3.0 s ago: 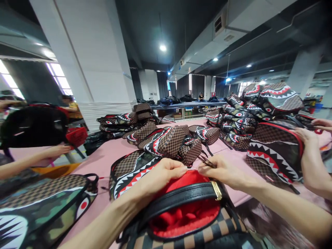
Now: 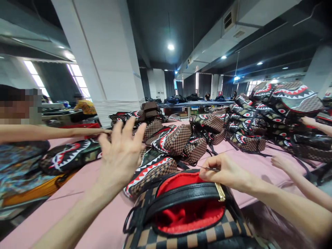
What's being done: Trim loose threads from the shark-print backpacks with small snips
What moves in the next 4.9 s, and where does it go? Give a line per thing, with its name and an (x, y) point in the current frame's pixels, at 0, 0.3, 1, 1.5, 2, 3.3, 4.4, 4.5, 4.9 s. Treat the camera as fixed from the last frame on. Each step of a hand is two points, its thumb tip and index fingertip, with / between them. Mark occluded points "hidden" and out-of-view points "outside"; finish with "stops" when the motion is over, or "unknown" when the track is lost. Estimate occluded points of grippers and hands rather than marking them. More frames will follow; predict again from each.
checkered shark-print backpack with black back and red lining: (188, 220) (190, 224) (192, 232) (189, 228) (188, 230) (186, 231) (178, 225) (180, 218) (179, 206)
small thread snips: (211, 168) (212, 168) (199, 173) (205, 171) (204, 171) (215, 175) (202, 150) (202, 150) (197, 148)
left hand: (153, 144)/(156, 134) (191, 182)/(191, 183) (182, 197)/(189, 191) (180, 202)/(188, 191) (178, 199)/(187, 191) (182, 176)/(183, 177) (196, 228)/(187, 199) (200, 229)/(190, 198) (190, 210)/(183, 203)
right hand: (200, 177)/(202, 181) (201, 182)/(204, 183) (208, 179)/(203, 165) (205, 178)/(203, 173) (207, 177)/(205, 172) (206, 195)/(206, 179) unknown

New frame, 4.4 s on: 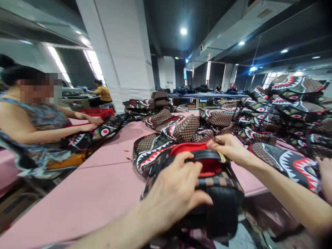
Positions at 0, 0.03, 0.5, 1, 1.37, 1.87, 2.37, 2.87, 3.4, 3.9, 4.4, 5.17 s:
checkered shark-print backpack with black back and red lining: (195, 190) (194, 188) (191, 181) (189, 174) (184, 186) (188, 188) (187, 234) (185, 215) (186, 216) (189, 192) (194, 187) (196, 191)
small thread snips: (215, 136) (215, 136) (209, 134) (227, 173) (221, 173) (223, 168) hidden hidden hidden (212, 162) hidden hidden
left hand: (210, 195)/(202, 173) (213, 196)/(204, 172) (201, 185)/(194, 179) (202, 145)/(188, 156) (202, 153)/(192, 163) (169, 182)/(171, 192) (172, 156)/(183, 158) (170, 210)/(177, 212) (166, 206)/(175, 209) (184, 148)/(185, 145) (204, 151)/(197, 152) (183, 185)/(185, 169)

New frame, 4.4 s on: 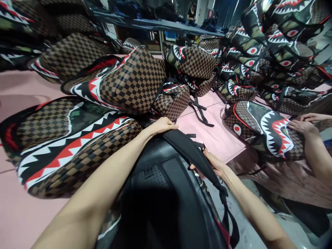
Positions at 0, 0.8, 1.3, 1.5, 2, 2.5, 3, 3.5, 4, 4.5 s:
checkered shark-print backpack with black back and red lining: (166, 197) (169, 213) (163, 205) (160, 208) (161, 217) (159, 222) (153, 226) (149, 239) (154, 244) (154, 246)
small thread snips: hidden hidden (211, 151) (212, 151) (217, 153) (178, 184) (128, 162) (139, 163) (133, 197) (109, 225)
left hand: (178, 127)/(166, 129) (140, 212)/(139, 181) (88, 150)/(91, 139) (88, 151)/(95, 147) (83, 151)/(91, 144) (115, 176)/(115, 168) (109, 170)/(112, 171) (110, 209)/(115, 207) (115, 222)/(112, 225) (100, 229)/(103, 234)
right hand: (200, 149)/(191, 159) (201, 152)/(192, 163) (204, 155)/(196, 163) (205, 156)/(198, 160) (209, 158)/(205, 158) (189, 174)/(180, 165) (126, 166)/(130, 160) (139, 168)/(139, 160) (133, 203)/(134, 193) (108, 235)/(118, 226)

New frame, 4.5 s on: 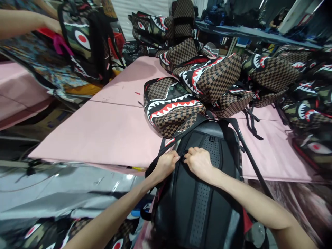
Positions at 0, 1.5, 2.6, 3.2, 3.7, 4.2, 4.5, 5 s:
checkered shark-print backpack with black back and red lining: (203, 185) (206, 172) (204, 194) (204, 192) (206, 193) (201, 191) (202, 192) (204, 194)
small thread snips: (185, 157) (218, 138) (217, 189) (216, 183) (220, 170) hidden hidden hidden
left hand: (177, 157)/(177, 161) (208, 137)/(209, 135) (197, 158)/(191, 160) (208, 158)/(207, 158) (203, 159)/(202, 162) (199, 160)/(200, 157) (198, 159)/(199, 156) (208, 157)/(211, 166)
right hand: (184, 161)/(187, 161) (222, 140)/(221, 139) (223, 179)/(215, 179) (222, 176)/(216, 177) (221, 168)/(217, 161) (211, 157)/(212, 155) (209, 156)/(209, 156) (212, 157)/(212, 155)

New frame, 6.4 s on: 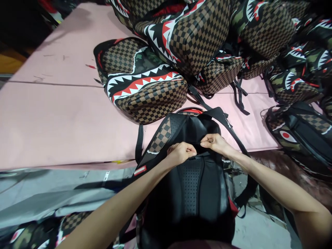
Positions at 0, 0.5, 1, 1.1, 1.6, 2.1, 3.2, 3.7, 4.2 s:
checkered shark-print backpack with black back and red lining: (189, 180) (191, 176) (189, 176) (191, 176) (191, 173) stops
left hand: (195, 154)/(195, 154) (190, 150)/(190, 154) (190, 150)/(189, 154) (193, 154)/(192, 158) (195, 169)/(191, 170) (193, 169)/(190, 170) stops
right hand: (201, 144)/(201, 144) (201, 150)/(202, 151) (201, 150)/(202, 151) (205, 144)/(205, 145) (203, 136)/(202, 135) stops

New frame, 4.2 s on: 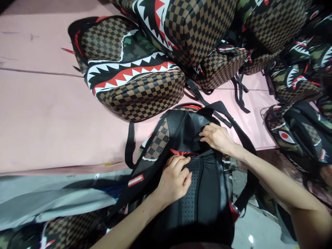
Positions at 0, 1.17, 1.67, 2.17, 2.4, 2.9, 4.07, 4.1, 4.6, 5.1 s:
checkered shark-print backpack with black back and red lining: (188, 178) (179, 194) (169, 213) (167, 224) (171, 228) (179, 215) (174, 220) (175, 222) (177, 231) (192, 172)
small thread snips: (200, 138) (224, 248) (196, 223) (196, 221) (196, 224) (209, 200) hidden hidden outside (259, 115)
right hand: (201, 139)/(200, 136) (221, 226)/(222, 218) (202, 233)/(201, 221) (199, 231)/(200, 216) (195, 236)/(194, 220) (196, 210)/(195, 198) (193, 200)/(192, 192) (194, 200)/(193, 192) (325, 219)/(285, 173) (247, 122)/(240, 118)

